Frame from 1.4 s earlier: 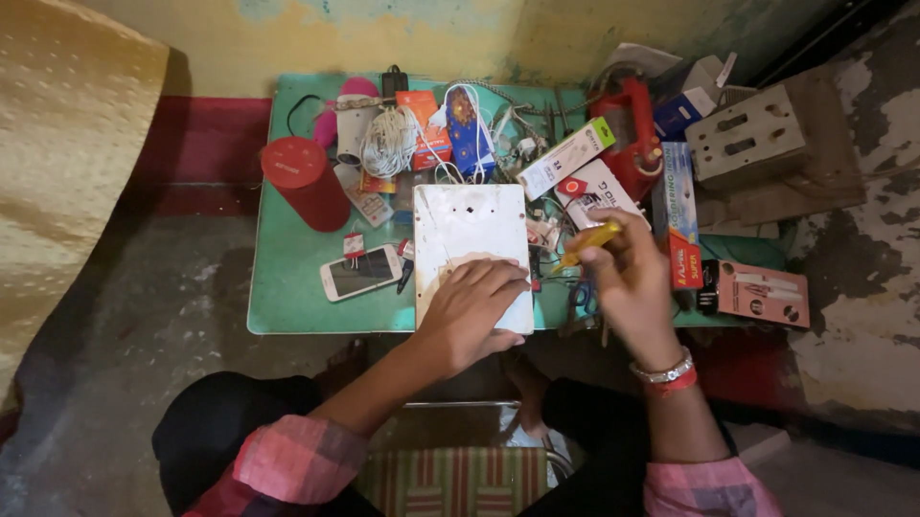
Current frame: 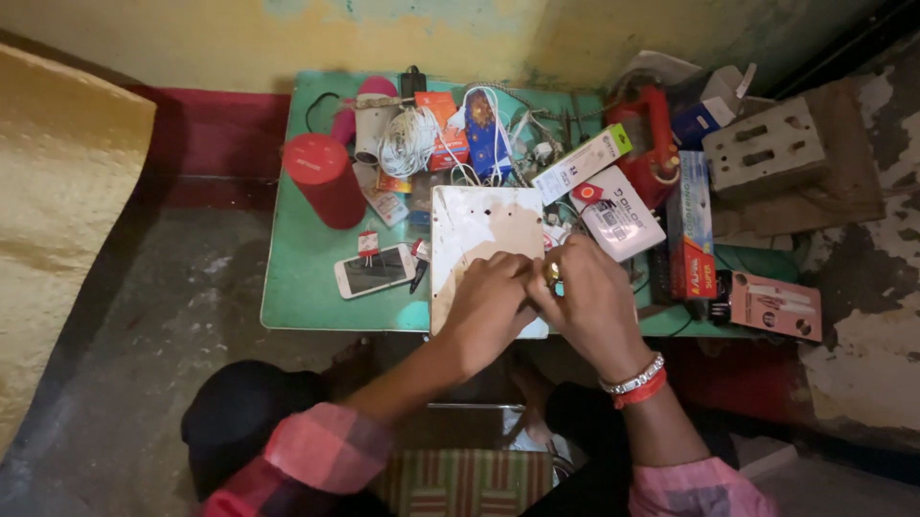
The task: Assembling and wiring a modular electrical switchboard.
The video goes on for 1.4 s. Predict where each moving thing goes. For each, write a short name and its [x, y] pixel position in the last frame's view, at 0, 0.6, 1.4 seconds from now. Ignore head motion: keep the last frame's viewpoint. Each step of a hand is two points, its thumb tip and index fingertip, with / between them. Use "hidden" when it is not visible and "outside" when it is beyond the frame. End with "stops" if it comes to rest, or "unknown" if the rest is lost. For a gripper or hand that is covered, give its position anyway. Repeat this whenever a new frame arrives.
yellow-handled screwdriver: [555, 280] [559, 268] [567, 261]
left hand: [539, 314]/[543, 282] [543, 301]/[544, 296] [525, 294]/[542, 295]
right hand: [528, 272]/[547, 264] [564, 277]/[567, 241] [581, 262]/[580, 230]

